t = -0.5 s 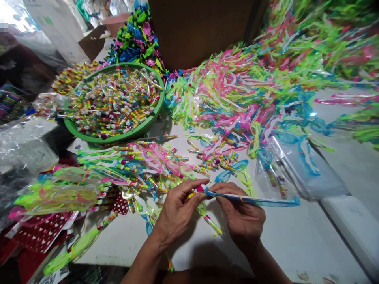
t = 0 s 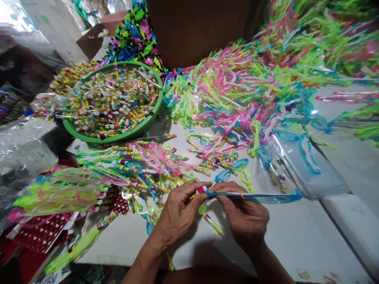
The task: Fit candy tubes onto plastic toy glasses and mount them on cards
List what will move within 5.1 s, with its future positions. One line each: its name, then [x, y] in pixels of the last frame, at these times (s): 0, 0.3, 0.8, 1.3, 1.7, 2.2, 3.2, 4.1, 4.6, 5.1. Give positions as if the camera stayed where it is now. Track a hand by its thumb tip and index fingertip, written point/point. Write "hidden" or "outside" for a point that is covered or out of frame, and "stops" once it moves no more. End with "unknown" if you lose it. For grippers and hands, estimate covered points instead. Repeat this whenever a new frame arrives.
blue plastic toy glasses: [253, 196] [255, 195] [256, 197] [287, 207] [284, 213] [279, 213] [221, 186] [106, 136] stops
clear tube of colorful candy: [197, 193] [199, 195] [201, 198] [206, 193] [199, 197] [198, 196] [187, 207] [117, 158] hidden hidden
left hand: [208, 194]/[213, 183] [210, 197]/[216, 187] [216, 203]/[223, 191] [226, 204]/[229, 187] [217, 203]/[221, 186] [215, 203]/[224, 198] [192, 197]/[196, 209] [89, 150]/[129, 135] [124, 157]/[138, 145] [198, 167]/[200, 150]
right hand: [219, 194]/[216, 195] [222, 194]/[217, 196] [226, 198]/[220, 200] [236, 199]/[228, 202] [230, 202]/[223, 202] [224, 197]/[220, 201] [206, 202]/[203, 195] [190, 164]/[190, 167] [175, 150]/[175, 152] [201, 159]/[196, 159]

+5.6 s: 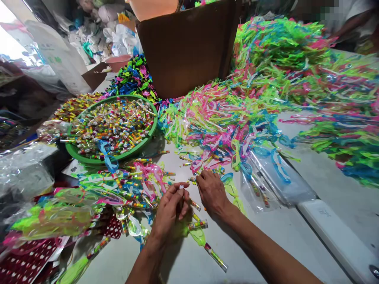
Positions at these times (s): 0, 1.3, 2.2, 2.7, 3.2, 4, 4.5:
blue plastic toy glasses: [226, 178] [221, 179] [240, 207] [231, 191] [231, 204] [236, 211] [223, 226]
clear tube of colorful candy: [181, 190] [179, 192] [187, 206] [185, 198] [186, 208] [187, 221] [178, 238]
left hand: [187, 187]/[187, 184] [190, 186]/[193, 188] [199, 199]/[197, 195] [198, 196]/[195, 195] [204, 206]/[201, 205] [203, 215]/[205, 214] [194, 232]/[196, 233]
right hand: [201, 181]/[198, 185] [215, 190]/[206, 186] [207, 192]/[201, 195] [206, 197]/[205, 198] [207, 209]/[204, 210] [210, 214]/[207, 214] [200, 231]/[197, 232]

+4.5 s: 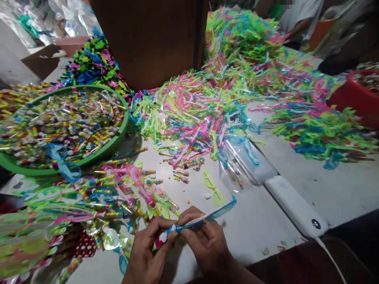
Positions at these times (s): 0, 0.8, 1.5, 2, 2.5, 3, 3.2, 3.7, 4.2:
blue plastic toy glasses: [204, 218] [51, 200] stops
lime green plastic toy glasses: [213, 189] [216, 192] [215, 183] [206, 180] [205, 186] [182, 202] [183, 206] [186, 211] [207, 207]
clear tube of colorful candy: [161, 240] [90, 194] [90, 194] [90, 194] hidden hidden hidden hidden hidden
bunch of colorful candy tubes: hidden hidden hidden [181, 164] [171, 183] [164, 203] [164, 207] [169, 212] [168, 218]
left hand: [176, 231]/[178, 231] [146, 187]/[156, 181] [184, 181]/[189, 179] [179, 175]/[186, 165] [179, 181]/[182, 181] [175, 203]/[176, 197] [178, 207]/[180, 206] [178, 212]/[181, 208] [174, 219]/[180, 213]
right hand: [182, 228]/[179, 230] [207, 161]/[204, 164] [214, 183]/[211, 187] [209, 176]/[202, 176] [199, 185]/[193, 186] [183, 201]/[176, 204] [184, 205]/[178, 209] [189, 210]/[185, 215] [189, 215]/[184, 222]

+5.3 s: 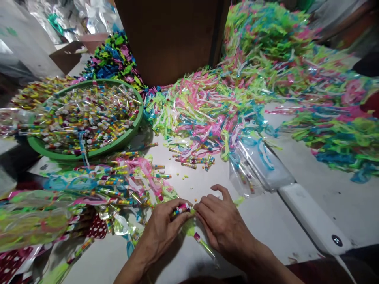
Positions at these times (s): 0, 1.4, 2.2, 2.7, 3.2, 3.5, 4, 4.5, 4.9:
lime green plastic toy glasses: [218, 205] [214, 209] [201, 186] [105, 176] hidden hidden hidden hidden hidden
pink plastic toy glasses: hidden hidden [197, 151] [196, 149] [190, 153] [184, 162] [197, 192] [207, 195] [207, 196]
bunch of colorful candy tubes: [181, 210] [180, 216] [174, 212] [142, 180] [166, 177] [166, 185] [172, 199] [175, 200] [175, 203]
left hand: [191, 212]/[193, 212] [186, 216]/[186, 217] [183, 210]/[184, 208] [138, 176]/[145, 176] [167, 180]/[175, 180] [170, 186]/[174, 182] [176, 201]/[180, 195] [180, 199]/[183, 197] [181, 202]/[185, 199]
right hand: [201, 214]/[196, 219] [197, 212]/[195, 220] [199, 210]/[185, 205] [200, 157]/[194, 155] [183, 154]/[183, 155] [190, 165]/[180, 163] [193, 198]/[184, 201] [196, 201]/[192, 206] [196, 202]/[190, 206]

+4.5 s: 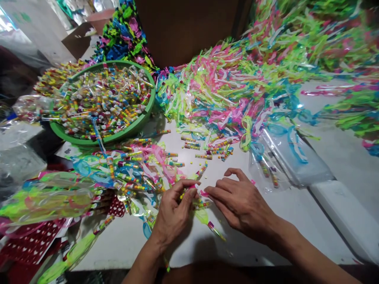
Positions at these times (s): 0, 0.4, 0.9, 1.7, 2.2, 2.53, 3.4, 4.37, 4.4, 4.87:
pink plastic toy glasses: [226, 188] [226, 189] [227, 191] [217, 186] [76, 165] stops
bunch of colorful candy tubes: [189, 190] [190, 192] [191, 196] [186, 202] hidden hidden hidden hidden hidden hidden
bunch of colorful candy tubes: hidden hidden hidden hidden hidden [193, 146] [210, 182] [200, 160] [200, 160] [178, 162]
left hand: [195, 189]/[197, 187] [196, 192]/[200, 190] [196, 196]/[201, 192] [196, 198]/[194, 197] [136, 162]/[145, 161] [128, 155]/[142, 149] [205, 182]/[211, 171] [197, 165]/[207, 151] [197, 165]/[209, 153] [186, 155]/[185, 148]
right hand: [214, 193]/[207, 197] [213, 194]/[206, 197] [213, 197]/[207, 200] [214, 199]/[202, 191] [203, 150]/[201, 150] [195, 148]/[194, 147] [219, 181]/[206, 176] [208, 154]/[204, 156] [206, 151]/[204, 154] [200, 133]/[196, 134]

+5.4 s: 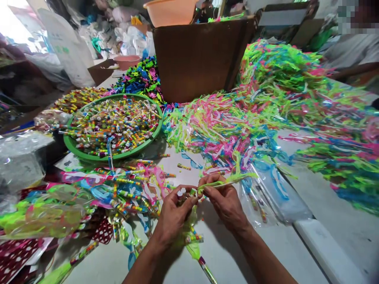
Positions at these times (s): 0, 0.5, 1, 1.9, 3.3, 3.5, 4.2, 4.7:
lime green plastic toy glasses: [225, 181] [223, 193] [224, 201] [223, 211] [140, 173] [144, 171] stops
blue plastic toy glasses: [192, 162] [192, 162] [192, 162] [192, 162] [192, 162] [192, 162] [191, 158] [215, 200]
bunch of colorful candy tubes: [188, 195] [179, 196] [176, 199] [174, 217] [154, 202] [139, 190] [139, 230] [182, 220]
left hand: [201, 194]/[196, 191] [193, 195]/[190, 193] [187, 194]/[183, 189] [188, 214]/[193, 213] [151, 182]/[163, 178] [138, 179]/[150, 173] [158, 214]/[161, 205] [190, 216]/[188, 198]
right hand: [205, 187]/[208, 188] [203, 191]/[201, 182] [204, 198]/[199, 200] [199, 212]/[195, 219] [222, 179]/[215, 180] [217, 168]/[212, 170] [197, 165]/[197, 164] [200, 212]/[197, 210]

